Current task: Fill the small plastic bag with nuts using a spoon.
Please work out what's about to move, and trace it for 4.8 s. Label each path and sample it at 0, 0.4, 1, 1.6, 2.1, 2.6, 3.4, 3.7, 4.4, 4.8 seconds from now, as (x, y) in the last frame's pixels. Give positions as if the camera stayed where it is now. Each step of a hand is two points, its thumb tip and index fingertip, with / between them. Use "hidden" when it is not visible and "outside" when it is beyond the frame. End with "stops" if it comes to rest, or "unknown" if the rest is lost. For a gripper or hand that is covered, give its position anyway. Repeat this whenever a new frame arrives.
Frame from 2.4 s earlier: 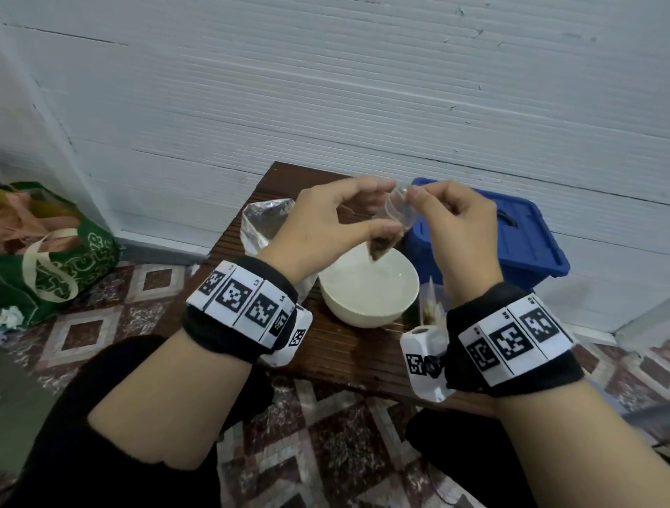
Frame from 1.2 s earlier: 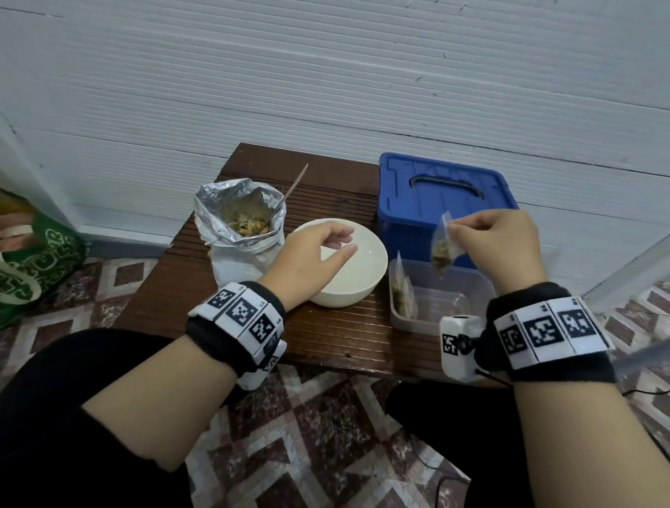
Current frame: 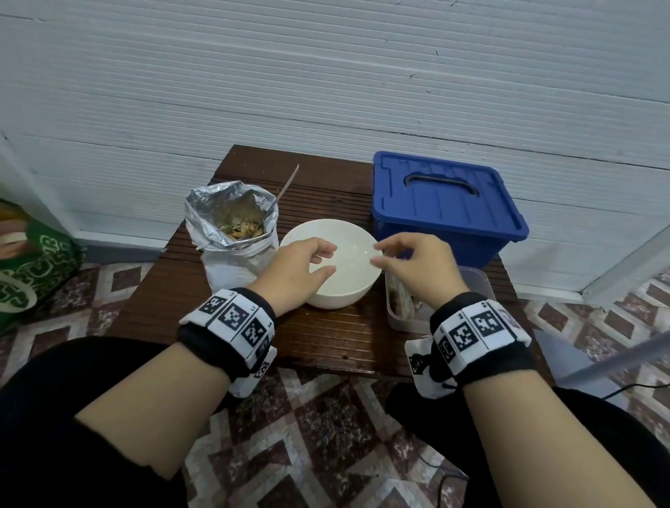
small clear plastic bag: hidden hidden (348, 246) (369, 260) (356, 255) (350, 248) (184, 148) (198, 168) (183, 159) (200, 195)
metal spoon: (281, 193) (281, 193) (281, 193) (281, 193) (281, 193) (281, 193) (278, 196) (258, 188) (278, 206) (295, 177)
left hand: (335, 267)/(334, 247) (354, 287)/(355, 289) (324, 225)/(335, 236) (363, 258)/(339, 210) (368, 290)/(361, 240) (364, 266)/(355, 237) (219, 149)/(197, 131) (232, 164)/(209, 158) (224, 164)/(198, 146) (229, 218)/(215, 185)
right hand: (370, 256)/(372, 247) (371, 258)/(366, 249) (373, 259)/(373, 226) (374, 258)/(376, 231) (362, 242)/(363, 228) (376, 231)/(370, 228) (279, 172)/(280, 188) (274, 164)/(262, 162) (316, 175)/(302, 180) (348, 143)/(331, 148)

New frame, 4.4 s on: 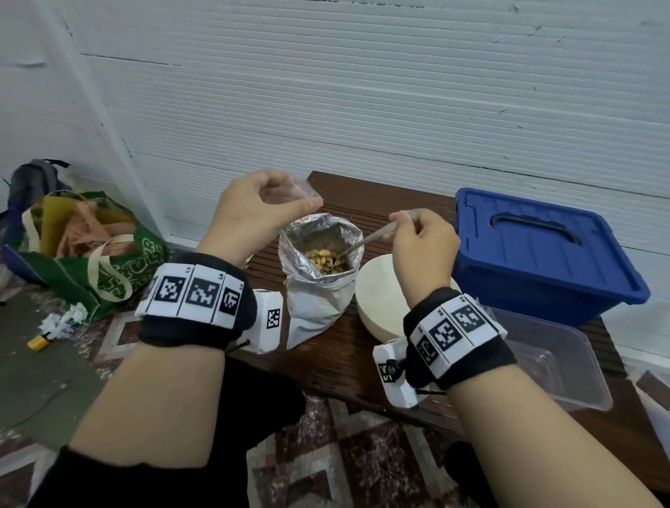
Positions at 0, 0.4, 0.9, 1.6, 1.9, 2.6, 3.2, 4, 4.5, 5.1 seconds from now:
small clear plastic bag: (288, 195) (297, 228) (308, 231) (295, 210) (295, 214) (296, 215) (297, 221) (314, 232) (309, 218) (302, 219)
metal spoon: (363, 242) (383, 215) (364, 211) (374, 164) (355, 217) (354, 245) (389, 209) (362, 205) (374, 174) (344, 230)
left hand: (325, 203)/(300, 183) (321, 252)/(310, 218) (338, 248)/(325, 219) (324, 221)/(305, 211) (323, 222)/(309, 211) (322, 222)/(311, 215) (323, 237)/(310, 215) (346, 254)/(331, 225) (328, 233)/(316, 203) (323, 232)/(308, 204)
right hand: (406, 216)/(391, 219) (445, 187)/(425, 191) (410, 183)/(390, 196) (436, 133)/(417, 132) (383, 187)/(369, 186) (387, 218)/(370, 226) (451, 183)/(427, 186) (407, 171)/(385, 182) (422, 134)/(403, 139) (355, 216)/(342, 212)

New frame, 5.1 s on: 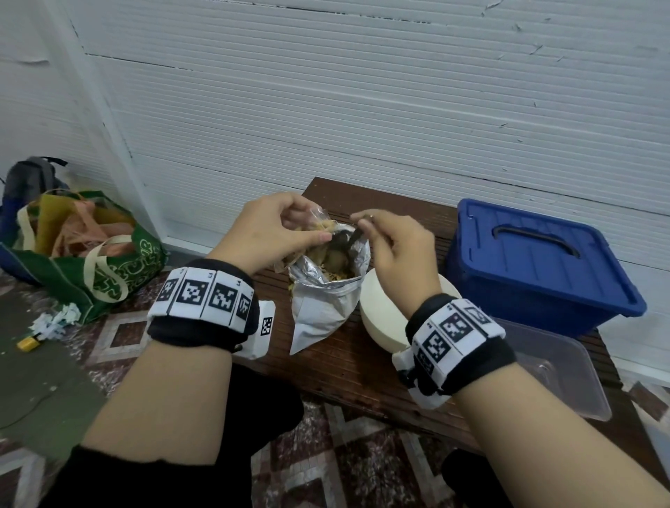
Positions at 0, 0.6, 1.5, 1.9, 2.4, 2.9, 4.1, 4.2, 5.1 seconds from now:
small clear plastic bag: (312, 226) (311, 227) (317, 234) (322, 232) (306, 220) (313, 211) (465, 309) (464, 307) (525, 359)
metal spoon: (354, 238) (365, 251) (375, 211) (371, 204) (407, 179) (369, 234) (375, 246) stops
left hand: (332, 240)/(319, 211) (332, 239)/(319, 212) (341, 255)/(331, 227) (350, 247)/(337, 220) (332, 219)/(315, 202) (337, 210)/(328, 185) (465, 344)/(464, 285) (459, 340)/(458, 295) (428, 308)/(428, 289)
right hand: (365, 224)/(352, 221) (410, 221)/(391, 226) (430, 178)/(406, 193) (418, 168)/(396, 177) (476, 144)/(453, 145) (373, 227)/(372, 240) (483, 282)/(476, 301) (485, 281)/(476, 300) (534, 338)/(547, 360)

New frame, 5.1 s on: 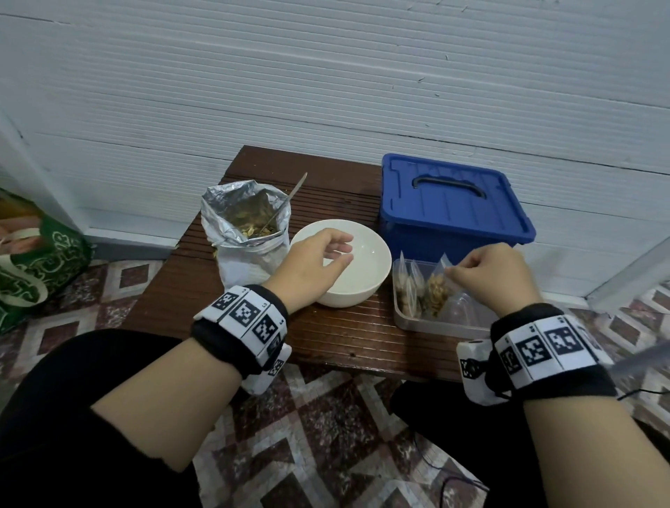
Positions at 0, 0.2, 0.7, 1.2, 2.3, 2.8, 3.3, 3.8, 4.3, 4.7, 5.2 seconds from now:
small clear plastic bag: (438, 288) (433, 295) (429, 300) (429, 300) (429, 300) hidden hidden hidden hidden hidden hidden
small clear plastic bag: hidden hidden hidden hidden (371, 224) (362, 235) (353, 237) (355, 242) (354, 240) (347, 239) (342, 225)
left hand: (351, 255)/(351, 238) (350, 257)/(352, 242) (345, 263)/(346, 247) (330, 267)/(336, 244) (345, 250)/(344, 234) (358, 234)/(338, 209) (370, 257)/(353, 206) (374, 278)/(357, 214) (367, 265)/(355, 220) (368, 265)/(353, 222) (366, 247)/(352, 208)
right hand: (446, 270)/(456, 286) (439, 283)/(451, 295) (429, 273)/(442, 285) (348, 272)/(350, 244) (380, 225)/(378, 234) (366, 251)/(387, 235) (357, 246)/(360, 252) (366, 234)/(362, 250) (370, 217)/(369, 234) (356, 234)/(360, 244) (393, 196)/(374, 218)

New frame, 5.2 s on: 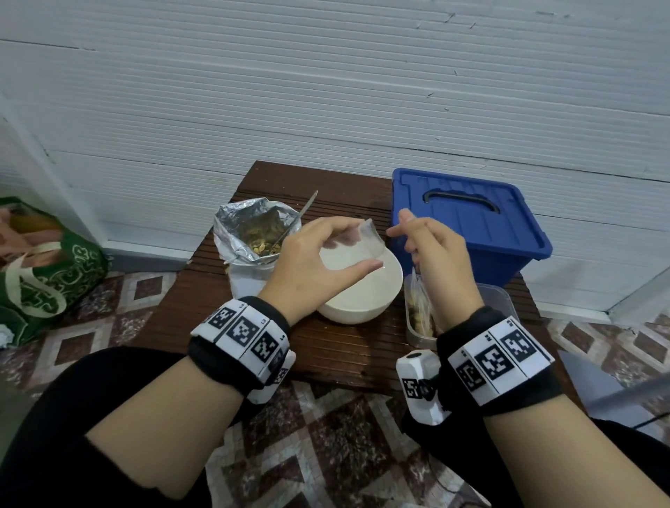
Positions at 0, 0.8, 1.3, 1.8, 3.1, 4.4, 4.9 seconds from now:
small clear plastic bag: (354, 243) (236, 180) (221, 188) (232, 203) (239, 218) (225, 194) (231, 198)
metal spoon: (298, 216) (298, 216) (291, 213) (295, 220) (311, 192) (322, 177) (275, 212)
left hand: (378, 265)/(363, 226) (271, 190)/(239, 156) (251, 197)/(220, 167) (259, 214)/(238, 192) (269, 234)/(256, 213) (252, 197)/(235, 190) (261, 204)/(245, 197)
right hand: (405, 215)/(386, 236) (315, 202)/(321, 200) (307, 192)/(298, 199) (309, 205)/(298, 213) (353, 163)/(335, 166) (376, 144)/(358, 151) (287, 207)/(276, 213)

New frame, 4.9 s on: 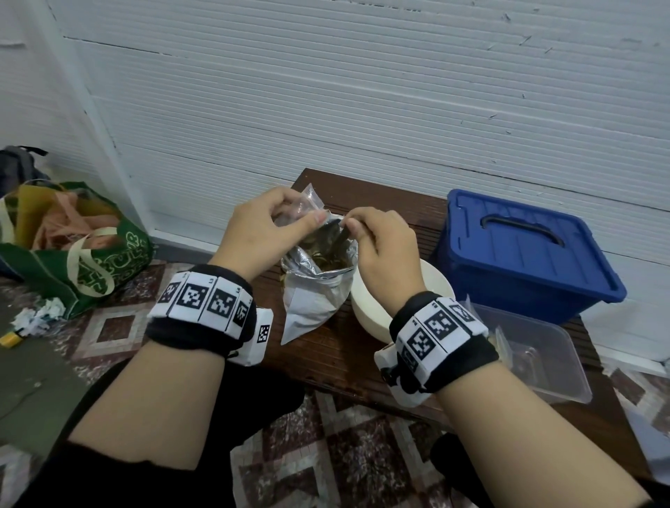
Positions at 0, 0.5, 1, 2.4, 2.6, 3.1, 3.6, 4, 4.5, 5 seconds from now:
small clear plastic bag: (300, 209) (303, 213) (295, 208) (313, 227) (312, 219) (300, 210) (303, 212) (299, 208) (300, 217) (308, 219)
metal spoon: (341, 227) (354, 239) (380, 227) (362, 204) (373, 184) (367, 211) (349, 234) (373, 231) (397, 194) (358, 184)
left hand: (329, 218)/(314, 210) (330, 219)/(312, 209) (321, 218)/(305, 208) (356, 245)/(331, 227) (341, 229)/(320, 219) (325, 216)/(312, 206) (329, 218)/(313, 206) (322, 214)/(308, 203) (323, 228)/(310, 203) (339, 234)/(322, 206)
right hand: (354, 223)/(340, 228) (371, 227)/(357, 235) (435, 200)/(415, 204) (407, 176)/(386, 181) (421, 152)/(401, 158) (410, 175)/(391, 181) (365, 219)/(354, 229) (422, 201)/(404, 203) (464, 166)/(441, 169) (407, 144)/(387, 153)

